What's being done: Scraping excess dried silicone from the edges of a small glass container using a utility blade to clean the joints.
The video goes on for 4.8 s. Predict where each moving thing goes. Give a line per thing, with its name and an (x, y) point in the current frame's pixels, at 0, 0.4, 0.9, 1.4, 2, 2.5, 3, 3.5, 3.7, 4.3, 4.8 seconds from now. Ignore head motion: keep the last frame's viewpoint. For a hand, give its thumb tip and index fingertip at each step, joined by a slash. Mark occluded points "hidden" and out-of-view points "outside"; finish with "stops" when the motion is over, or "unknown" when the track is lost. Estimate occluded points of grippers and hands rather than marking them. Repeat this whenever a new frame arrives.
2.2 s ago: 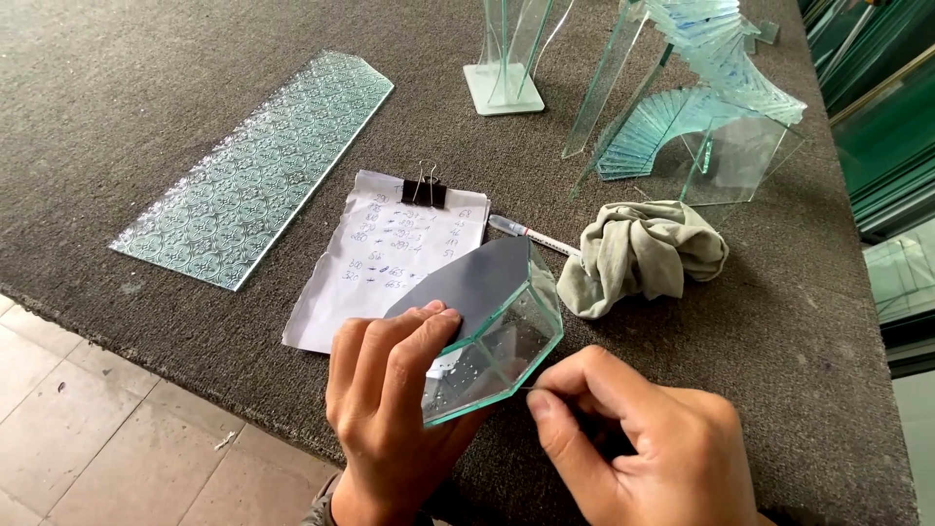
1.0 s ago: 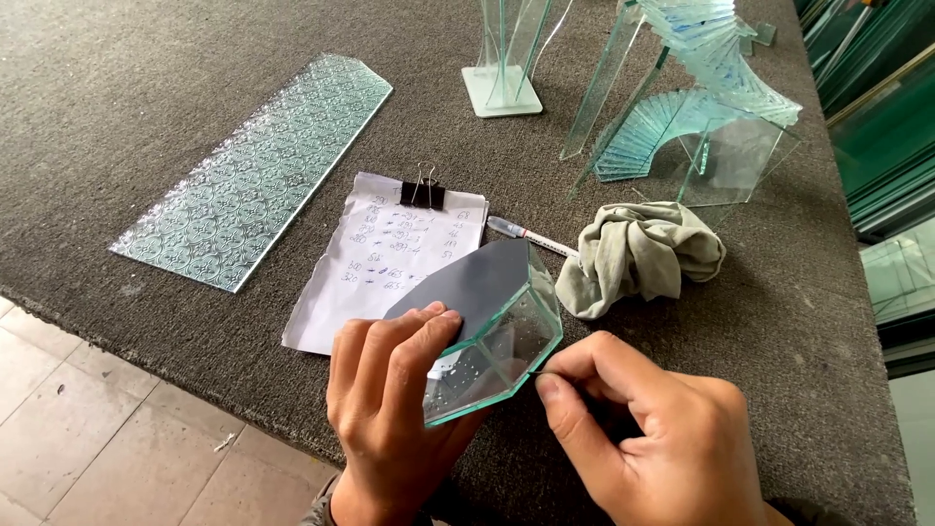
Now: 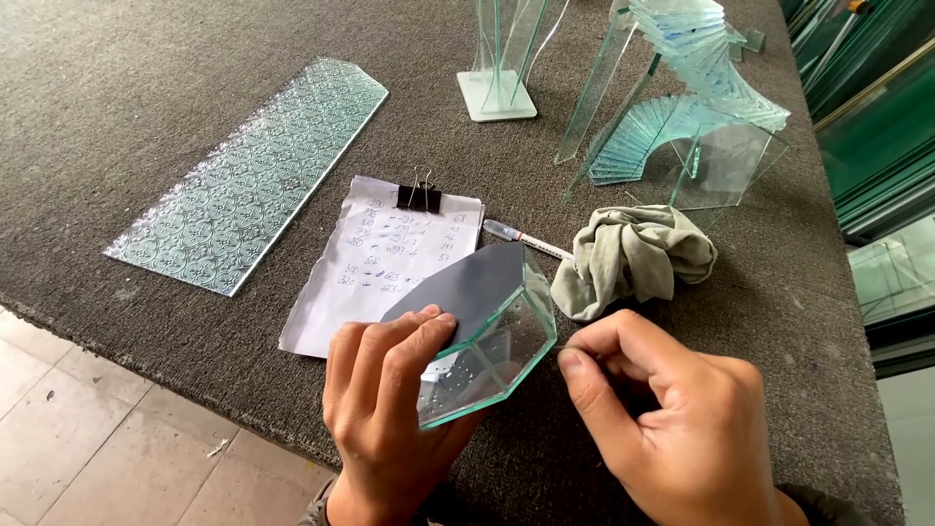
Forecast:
octagonal glass container with dark base: (473, 333) (472, 333) (473, 343) (494, 393) (486, 391) (486, 391) (486, 391) (470, 438) (470, 434) (510, 405) (549, 409)
thin dark utility blade: (567, 348) (576, 338) (585, 335) (610, 323) (576, 324) (559, 329) (547, 346) (536, 360) hidden hidden hidden
left hand: (498, 368)/(445, 326) (501, 367)/(444, 328) (490, 391)/(467, 337) (527, 489)/(514, 427) (385, 512)/(334, 467) (496, 500)/outside (445, 507)/(358, 409) outside/(381, 499) outside/(371, 446) (526, 511)/(447, 393) outside/(546, 425)
right hand: (568, 355)/(573, 378) (575, 348)/(577, 364) (595, 342)/(587, 334) (617, 323)/(621, 350) (556, 340)/(574, 349) (535, 347)/(558, 360) (544, 345)/(543, 287) (516, 377)/(521, 376) (524, 360)/(514, 384) (548, 347)/(540, 356) (551, 338)/(564, 376)

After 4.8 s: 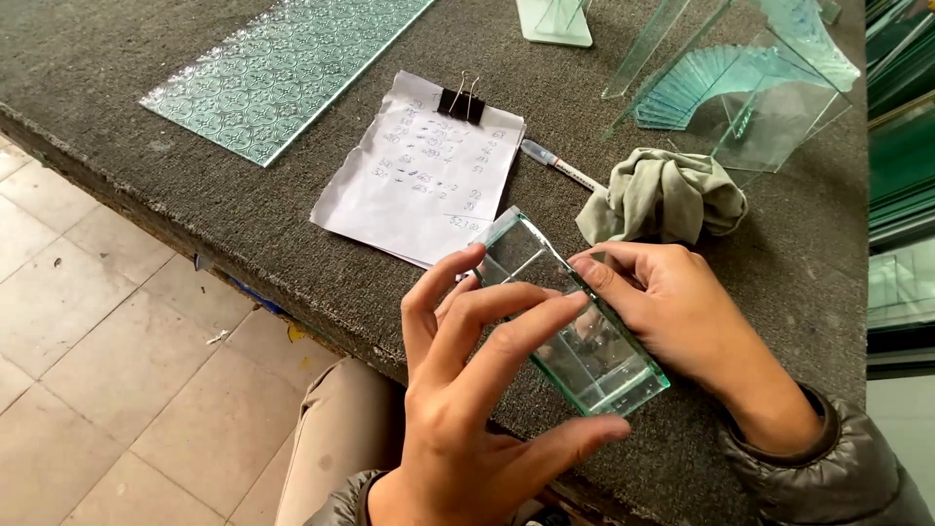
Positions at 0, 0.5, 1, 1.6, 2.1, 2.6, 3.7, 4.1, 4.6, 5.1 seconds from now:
octagonal glass container with dark base: (568, 314) (556, 316) (539, 337) (539, 345) (545, 342) (612, 333) (753, 422) (776, 434) (708, 449) (771, 496)
thin dark utility blade: hidden hidden hidden hidden hidden hidden (819, 234) (861, 278) (809, 274) (852, 479)
left hand: (627, 424)/(578, 308) (598, 406)/(554, 336) (556, 463)/(557, 429) (568, 484)/(535, 429) (578, 476)/(526, 389) (653, 457)/(604, 303) outside/(679, 362) outside/(718, 436) (592, 407)/(605, 360) (746, 498)/(777, 386)
right hand: (574, 261)/(577, 300) (572, 267)/(557, 275) (568, 275)/(559, 304) (560, 275)/(564, 316) (563, 273)/(547, 297) (612, 241)/(579, 227) (818, 239)/(718, 281) (875, 291)/(739, 323) (785, 270)/(716, 322) outside

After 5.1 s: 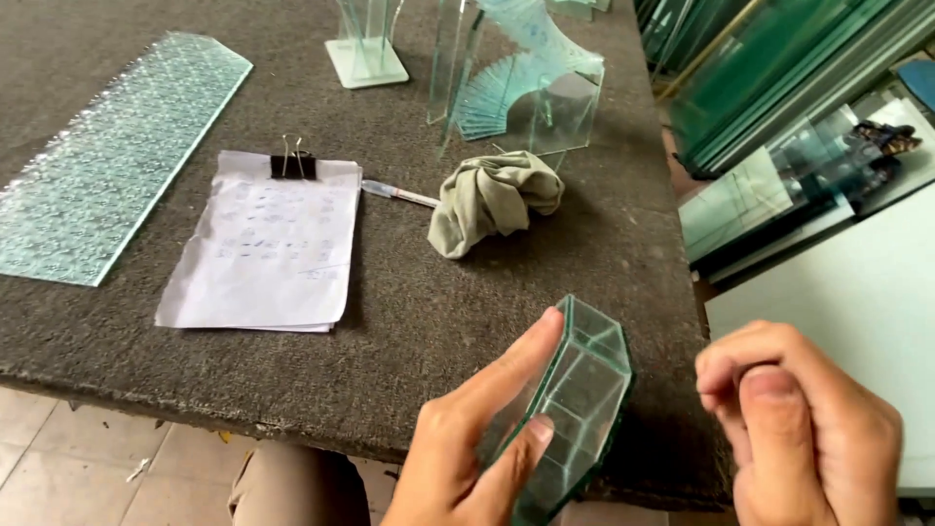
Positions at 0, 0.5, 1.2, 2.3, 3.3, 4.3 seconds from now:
octagonal glass container with dark base: (562, 412) (601, 481) (607, 488) (615, 480) stops
thin dark utility blade: (609, 376) outside outside (722, 525) (728, 518) outside
left hand: (545, 422)/(554, 325) (552, 509)/(634, 446) outside/(659, 451) (585, 520)/(676, 439) outside/(682, 443) (602, 520)/(683, 443)
right hand: (761, 355)/(703, 397) (718, 511)/(694, 511) (714, 507)/outside (735, 509)/outside (742, 508)/outside outside

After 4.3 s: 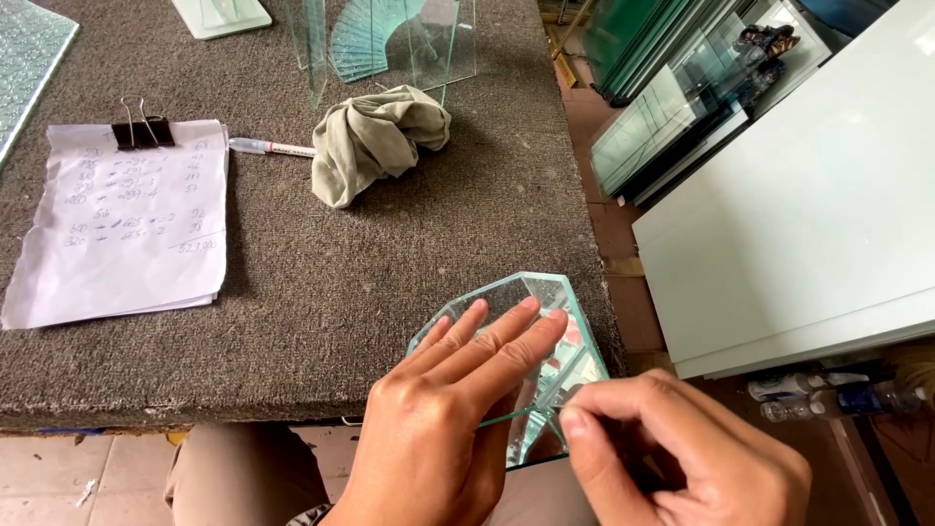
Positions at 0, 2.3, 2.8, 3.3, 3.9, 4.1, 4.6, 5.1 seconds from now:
octagonal glass container with dark base: (508, 371) (494, 344) (530, 360) (523, 356) (525, 354) stops
thin dark utility blade: (567, 411) hidden (642, 413) (631, 413) (629, 408) (629, 415) (624, 417) (640, 412)
left hand: (497, 409)/(555, 322) (503, 398)/(547, 306) (525, 374)/(564, 314) stops

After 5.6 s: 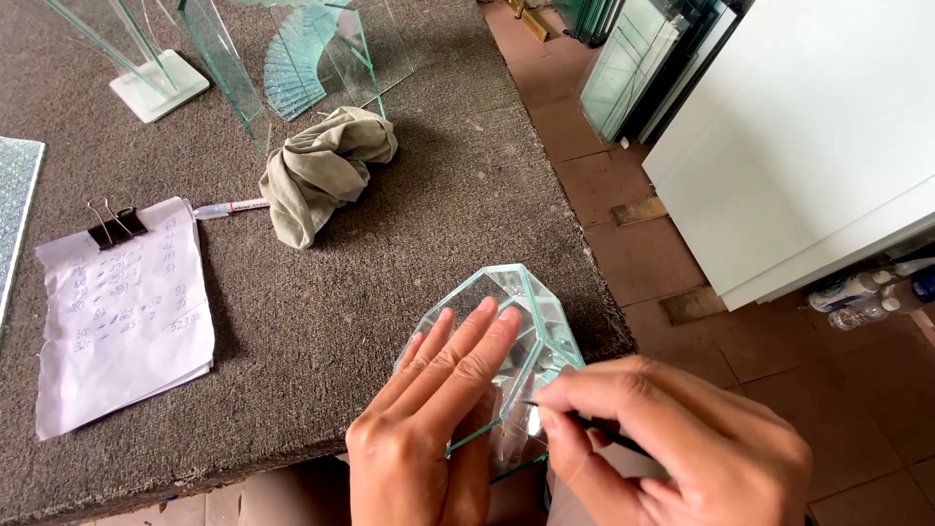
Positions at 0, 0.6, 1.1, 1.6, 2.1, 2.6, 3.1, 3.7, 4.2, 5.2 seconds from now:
thin dark utility blade: (584, 421) (592, 416) (587, 422) (548, 405) (555, 394) (553, 397) (558, 408) (558, 403) (555, 409) (535, 420)
right hand: (565, 368)/(541, 402) (571, 365)/(541, 400) (570, 366)/(546, 396) (560, 369)/(549, 389) (560, 367)/(548, 385) (559, 366)/(549, 389) (559, 372)/(548, 390) (556, 371)/(544, 391) (554, 371)/(544, 392) (546, 381)/(535, 402)

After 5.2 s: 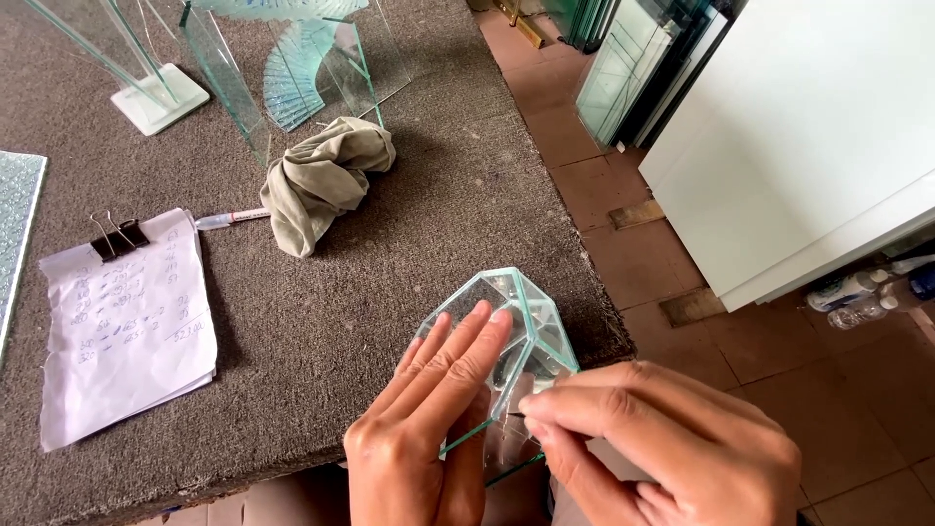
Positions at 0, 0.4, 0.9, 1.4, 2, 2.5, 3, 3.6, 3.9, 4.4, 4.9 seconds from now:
octagonal glass container with dark base: (488, 374) (486, 373) (488, 374) (488, 376) (496, 372) (501, 371) (506, 366) (487, 376) (462, 384) (453, 393) (466, 397)
thin dark utility blade: (532, 418) (532, 410) (545, 399) (537, 409) hidden hidden hidden hidden hidden hidden hidden
left hand: (478, 385)/(502, 319) (476, 386)/(501, 320) (480, 386)/(504, 320) (484, 385)/(505, 320) (480, 383)/(505, 316) (490, 383)/(505, 317) (483, 376)/(504, 319) (466, 391)/(486, 329) (425, 401)/(458, 337) (394, 425)/(453, 350) (416, 424)/(469, 350)
right hand: (541, 379)/(531, 400) (543, 373)/(530, 399) (550, 369)/(538, 384) (544, 378)/(536, 393) (534, 457)/(504, 429) (536, 450)/(599, 477) (530, 496)/(508, 467) (616, 424)/(581, 393) (610, 414)/(570, 361) (550, 450)/(523, 387) (528, 459)/(503, 390)

